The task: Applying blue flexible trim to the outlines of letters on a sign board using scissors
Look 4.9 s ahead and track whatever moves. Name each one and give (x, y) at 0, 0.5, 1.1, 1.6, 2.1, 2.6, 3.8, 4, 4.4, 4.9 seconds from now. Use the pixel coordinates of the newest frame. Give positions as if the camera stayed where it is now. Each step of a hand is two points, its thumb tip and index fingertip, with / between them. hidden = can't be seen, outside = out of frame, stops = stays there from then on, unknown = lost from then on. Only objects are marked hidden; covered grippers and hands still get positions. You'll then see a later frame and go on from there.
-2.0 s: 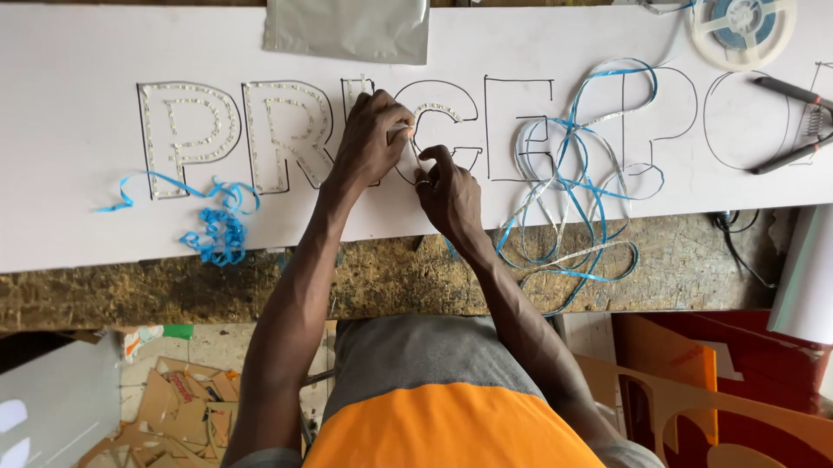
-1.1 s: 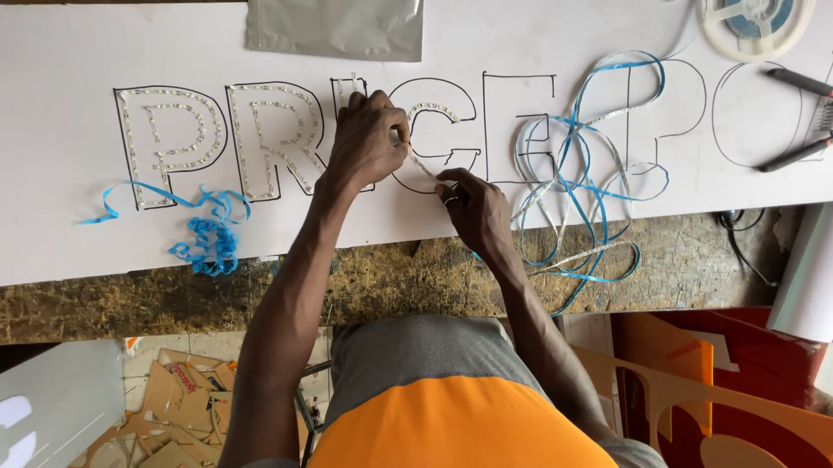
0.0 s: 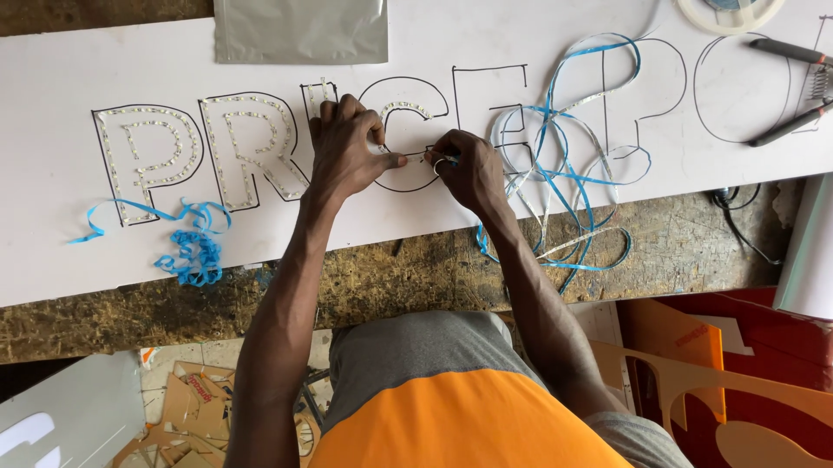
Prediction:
LED strip with blue backing: (552, 175) (561, 175) (554, 176) (553, 171) (560, 170) (564, 166) (564, 178) (563, 191) stops
left hand: (404, 164)/(376, 146) (424, 160)/(405, 139) (426, 158)/(414, 142) (426, 154)/(425, 152) (426, 161)/(427, 156) (436, 156)/(433, 140) (435, 161)/(434, 155) (447, 154)/(439, 154) (447, 147)/(445, 149) (442, 157)/(443, 150)
right hand: (433, 158)/(435, 154) (443, 158)/(434, 147) (459, 153)/(443, 145) (447, 149)/(435, 141) (501, 142)/(489, 130) (461, 155)/(443, 123) (482, 150)/(471, 146) (476, 180)/(468, 169) (450, 188)/(445, 173) (440, 198)/(435, 184)

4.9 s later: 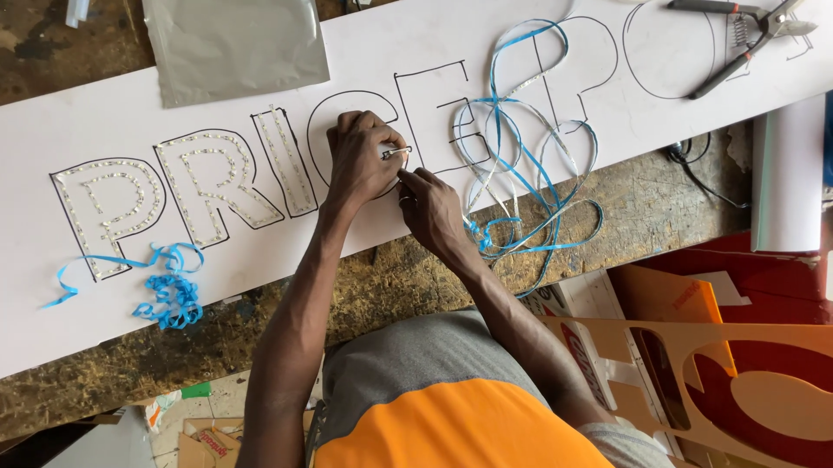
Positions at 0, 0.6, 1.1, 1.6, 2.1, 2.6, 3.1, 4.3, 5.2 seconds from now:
LED strip with blue backing: (515, 169) (517, 160) (516, 154) (522, 149) (515, 151) (516, 150) (504, 148) (483, 144) (489, 136)
left hand: (399, 159)/(399, 153) (398, 179)/(383, 179) (381, 201)/(382, 200) (393, 211)/(387, 217) (373, 203)/(371, 211) (352, 209)/(346, 213) (340, 204)/(334, 210) (319, 182)/(305, 189) (320, 168)/(317, 169)
right hand: (404, 198)/(396, 185) (432, 206)/(418, 192) (429, 193)/(398, 178) (416, 173)/(407, 173) (407, 180)/(407, 174) (396, 183)/(399, 174) (382, 191)/(394, 182) (364, 189)/(368, 181) (348, 182)/(350, 174)

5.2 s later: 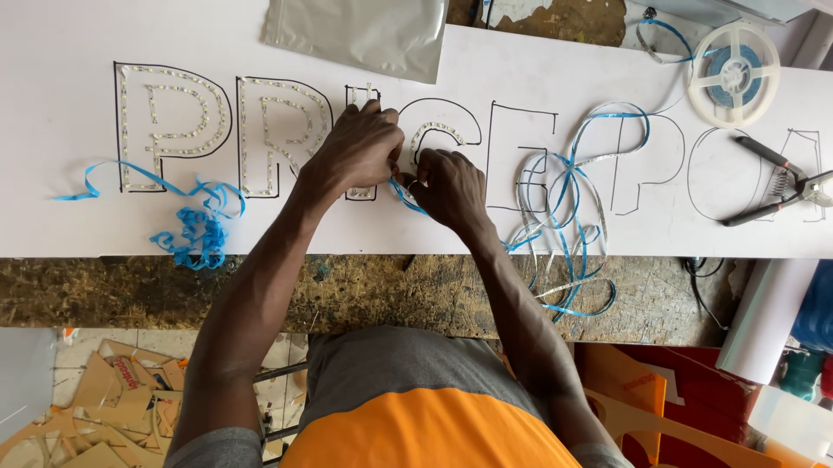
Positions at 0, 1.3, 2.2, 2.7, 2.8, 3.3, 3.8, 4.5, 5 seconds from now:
LED strip with blue backing: (565, 202) (572, 217) (567, 222) (557, 213) (557, 205) (558, 201) (555, 198) (556, 189) (553, 188)
left hand: (389, 162)/(387, 163) (401, 172)/(393, 169) (394, 167)/(381, 145) (395, 172)/(396, 167) (395, 170)/(395, 164) (384, 169)/(388, 149) (392, 180)/(389, 179) (382, 179)/(389, 174) (387, 202)/(393, 173)
right hand: (416, 189)/(422, 183) (459, 168)/(454, 158) (405, 156)/(391, 154) (808, 22)/(813, 54) outside/(824, 77) (400, 165)/(385, 139) (399, 165)/(397, 166) (399, 130)/(390, 134) (400, 132)/(390, 132)

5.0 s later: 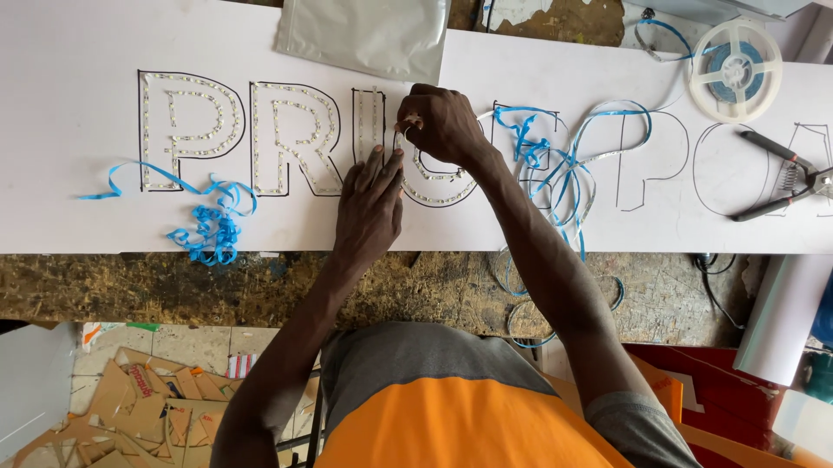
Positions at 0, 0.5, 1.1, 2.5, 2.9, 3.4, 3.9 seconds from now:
left hand: (398, 193)/(404, 164) (398, 165)/(400, 160) (396, 147)/(398, 141) (417, 111)/(413, 105) (413, 131)/(412, 106) (396, 126)/(407, 115) (396, 124)/(402, 109)
right hand: (411, 125)/(401, 126) (411, 130)/(404, 125) (416, 115)/(411, 112) (437, 99)/(422, 102) (424, 100)/(420, 100) (439, 89)/(441, 94) (421, 76)/(429, 83)

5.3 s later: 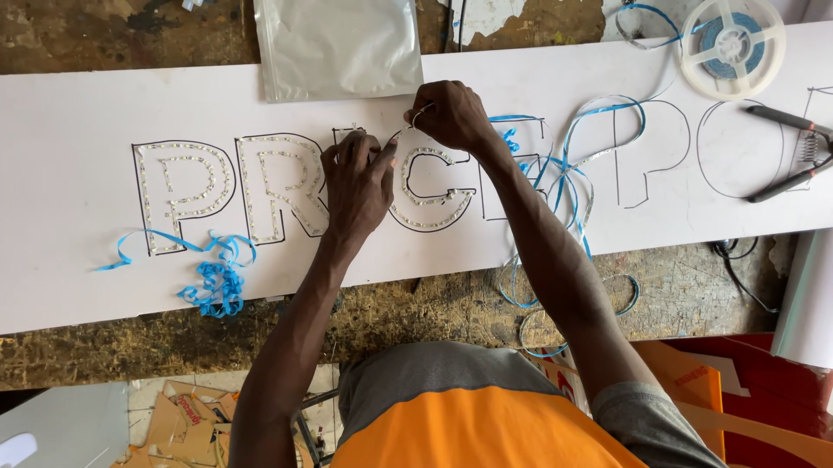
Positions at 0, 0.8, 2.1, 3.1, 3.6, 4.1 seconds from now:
left hand: (385, 165)/(395, 143) (397, 158)/(400, 138) (431, 163)/(410, 129) (431, 162)/(422, 129) (430, 158)/(429, 129) (454, 171)/(442, 136)
right hand: (410, 116)/(417, 119) (415, 128)/(413, 120) (455, 130)/(455, 135) (451, 127)/(456, 134) (450, 135)/(456, 139) (471, 140)/(468, 144)

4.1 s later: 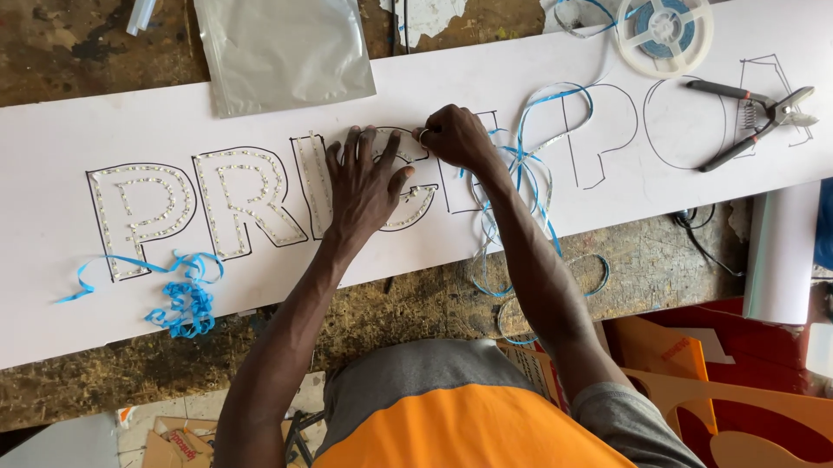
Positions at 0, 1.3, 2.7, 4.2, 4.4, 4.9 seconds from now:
LED strip with blue backing: (523, 175) (527, 187) (536, 225) (522, 208) (516, 210) (513, 213)
left hand: (411, 168)/(395, 135) (419, 169)/(412, 135) (424, 186)/(422, 162) (427, 167)/(425, 171) (416, 156)/(414, 170) (412, 167)/(414, 161)
right hand: (427, 138)/(425, 142) (434, 165)/(423, 148) (512, 256)/(500, 242) (446, 154)/(439, 152) (441, 156)/(432, 151) (436, 157)/(428, 145)

